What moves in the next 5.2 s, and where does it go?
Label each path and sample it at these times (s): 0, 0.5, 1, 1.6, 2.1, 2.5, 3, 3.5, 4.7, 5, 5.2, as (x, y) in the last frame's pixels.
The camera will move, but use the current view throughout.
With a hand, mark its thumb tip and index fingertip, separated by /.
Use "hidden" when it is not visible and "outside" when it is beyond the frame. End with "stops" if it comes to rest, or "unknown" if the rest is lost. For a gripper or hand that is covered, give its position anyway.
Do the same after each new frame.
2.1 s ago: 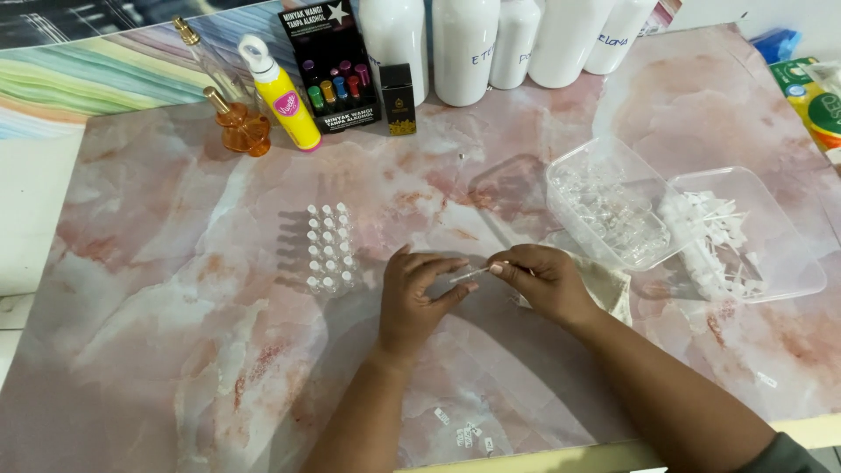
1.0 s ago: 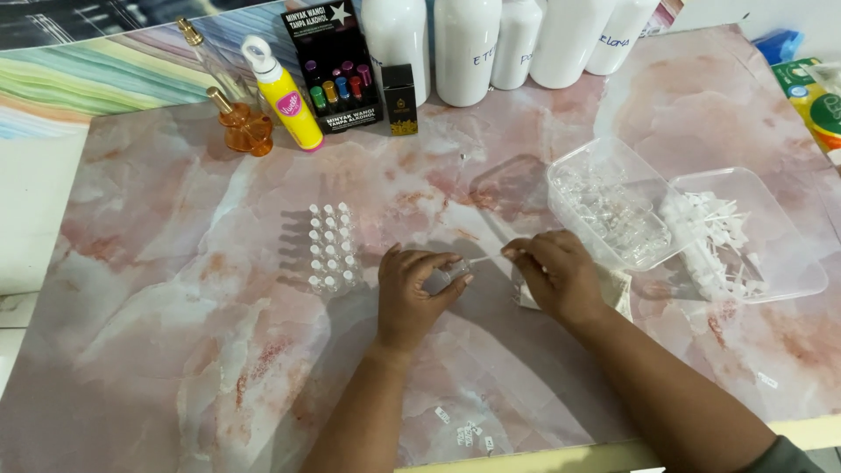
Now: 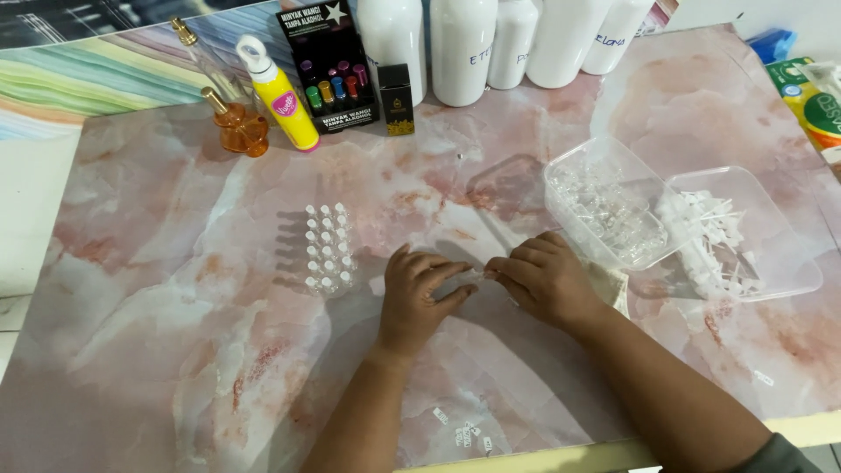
small clear glass vial: (467, 275) (464, 277) (466, 274) (467, 274) (455, 263) (446, 260) (440, 266) (497, 250) (451, 243) (458, 243) (461, 247)
white cotton swab: (484, 273) (478, 274) (479, 271) (478, 272) (490, 252) (508, 234) (490, 227) stops
cream cloth: (599, 285) (599, 285) (599, 285) (599, 285) (599, 285) (599, 285) (599, 285) (571, 309) (462, 267) (467, 275) (481, 283)
left hand: (472, 283)/(469, 265) (480, 288)/(472, 264) (472, 284)/(468, 263) (476, 289)/(470, 265) (467, 275)/(459, 254) (453, 273)/(448, 253) (444, 270)/(430, 241) (510, 270)/(489, 227) (468, 259)/(437, 222) (477, 262)/(448, 223) (480, 262)/(451, 223)
right hand: (491, 268)/(490, 264) (490, 274)/(485, 267) (487, 272)/(487, 264) (486, 269)/(485, 266) (501, 241)/(500, 245) (512, 230)/(509, 229) (506, 251)/(492, 233) (532, 265)/(520, 250) (469, 282)/(478, 264) (473, 274)/(484, 273) (482, 285)/(493, 272)

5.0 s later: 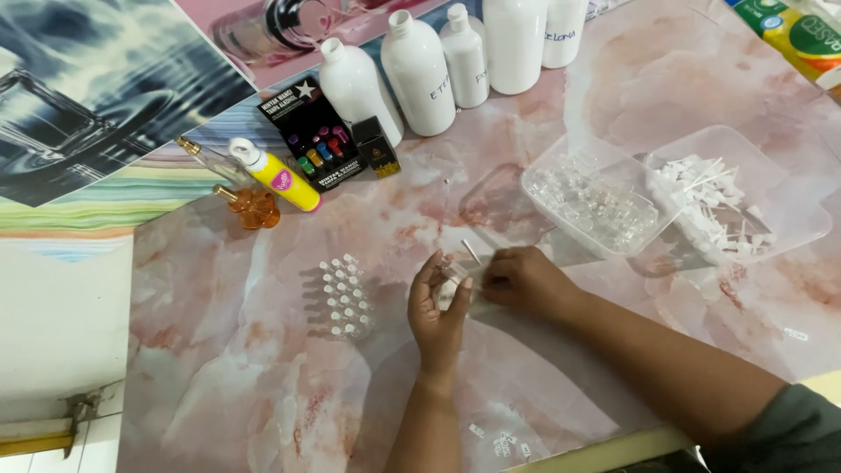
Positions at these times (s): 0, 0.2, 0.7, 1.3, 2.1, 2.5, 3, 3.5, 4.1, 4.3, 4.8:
small clear glass vial: (451, 269) (454, 272) (475, 278) hidden hidden hidden hidden hidden hidden hidden hidden
cream cloth: (470, 293) (483, 299) (514, 284) (508, 303) (503, 291) (492, 281) (476, 301) (479, 307) (472, 304) (479, 304) (498, 294)
left hand: (472, 282)/(437, 253) (474, 282)/(439, 252) (492, 288)/(459, 258) (492, 287)/(474, 266) (477, 283)/(447, 249) (478, 287)/(478, 268) (472, 284)/(476, 274) (452, 286)/(481, 292) (451, 293)/(474, 288) (455, 293)/(479, 293) (489, 289)/(489, 274)
right hand: (478, 290)/(488, 286) (486, 300)/(495, 284) (520, 248)/(517, 238) (500, 282)/(490, 262) (500, 276)/(492, 261) (491, 286)/(493, 265) (486, 292)/(492, 283) (488, 303)/(499, 294) (483, 311)/(476, 286) (482, 292)/(480, 273) (495, 279)/(489, 269)

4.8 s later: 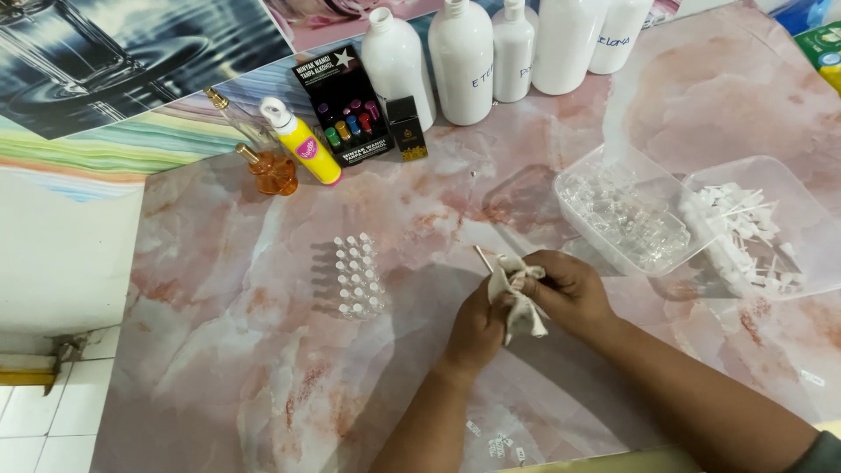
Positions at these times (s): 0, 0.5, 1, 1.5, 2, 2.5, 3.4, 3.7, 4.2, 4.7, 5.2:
small clear glass vial: hidden hidden hidden hidden (507, 278) (499, 271) (473, 268) (451, 264) (490, 281) stops
cream cloth: (516, 296) (504, 314) (500, 304) (520, 294) (515, 295) (515, 280) (549, 238) (556, 247) stops
left hand: (510, 289)/(512, 273) (507, 295)/(500, 284) (472, 285)/(492, 298) (504, 283)/(512, 280) (498, 284)/(499, 274) (504, 285)/(493, 258) (488, 277)/(467, 260) (463, 269)/(443, 258) (504, 288)/(495, 266) (502, 287)/(487, 250) (498, 291)/(487, 244)
right hand: (518, 280)/(514, 269) (508, 310)/(511, 282) (512, 276)/(506, 274) (519, 271)/(516, 259) (508, 280)/(504, 258) (511, 279)/(512, 260) (535, 273)/(518, 252) (493, 290)/(485, 279) (524, 277)/(518, 249) (508, 282)/(496, 250) (500, 281)/(500, 248)

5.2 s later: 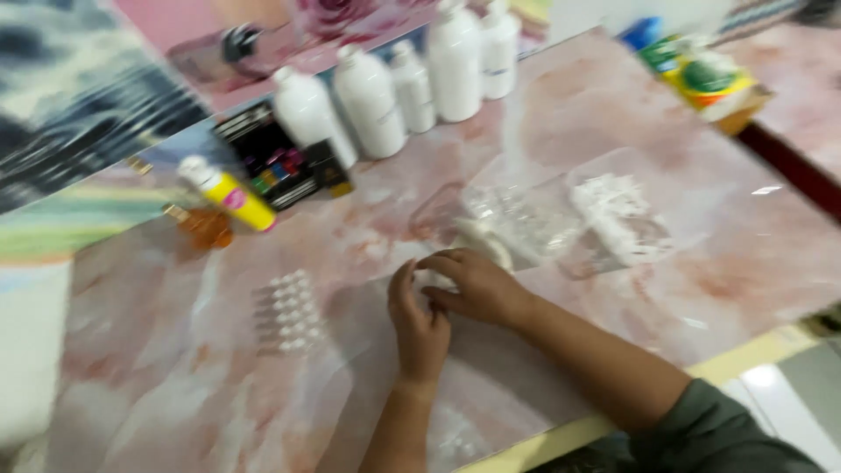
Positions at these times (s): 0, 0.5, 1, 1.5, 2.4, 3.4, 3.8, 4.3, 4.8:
small clear glass vial: (420, 289) (420, 292) (420, 292) (420, 292) hidden (429, 311) (430, 304) (429, 302) (434, 309)
white vial cap with applicator stick: hidden hidden hidden hidden (466, 289) (449, 302) (445, 295) (449, 292) (452, 299)
left hand: (428, 303)/(407, 262) (647, 186)/(620, 178) (657, 182)/(611, 199) (641, 199)/(622, 175) (448, 305)/(424, 272) (449, 315)/(435, 301) (448, 314)/(434, 290) (439, 312)/(433, 286) (442, 317)/(439, 293)
right hand: (425, 293)/(419, 263) (627, 216)/(616, 194) (635, 234)/(624, 219) (625, 207)/(623, 190) (445, 286)/(441, 274) (448, 298)/(446, 283) (449, 297)/(447, 286) (454, 292)/(452, 283) (456, 301)/(454, 291)

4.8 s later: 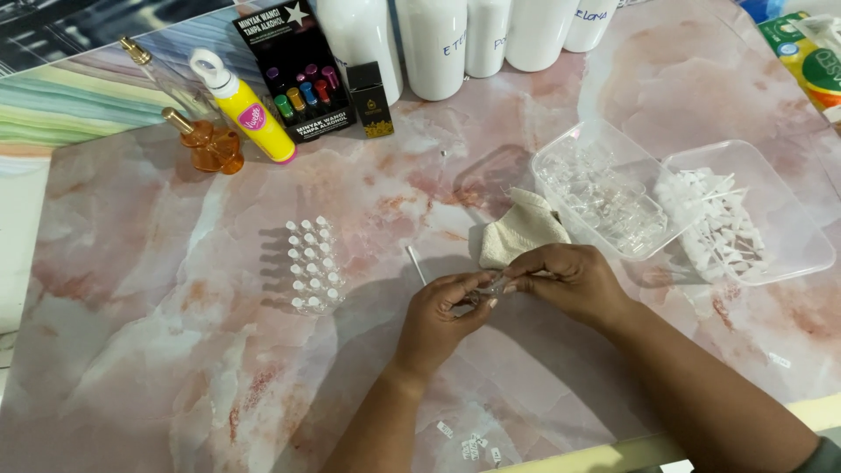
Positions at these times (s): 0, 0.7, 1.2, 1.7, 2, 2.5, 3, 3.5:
small clear glass vial: (484, 292) (491, 296) (475, 271) (477, 263) (418, 220) (351, 217) (351, 223) (344, 225)
white vial cap with applicator stick: (505, 282) (505, 285) (486, 258) (488, 253) (418, 204) (346, 208) (346, 215) (340, 218)
left hand: (491, 302)/(490, 273) (503, 305)/(505, 279) (485, 284)/(473, 254) (477, 285)/(469, 257) (440, 253)/(394, 225) (385, 229)/(367, 224) (381, 222)/(364, 222) (383, 219)/(362, 218)
right hand: (509, 285)/(509, 274) (511, 279)/(522, 289) (500, 296)/(498, 253) (483, 272)/(485, 249) (418, 225)/(425, 201) (358, 218)/(351, 208) (359, 230)/(345, 207) (370, 227)/(338, 201)

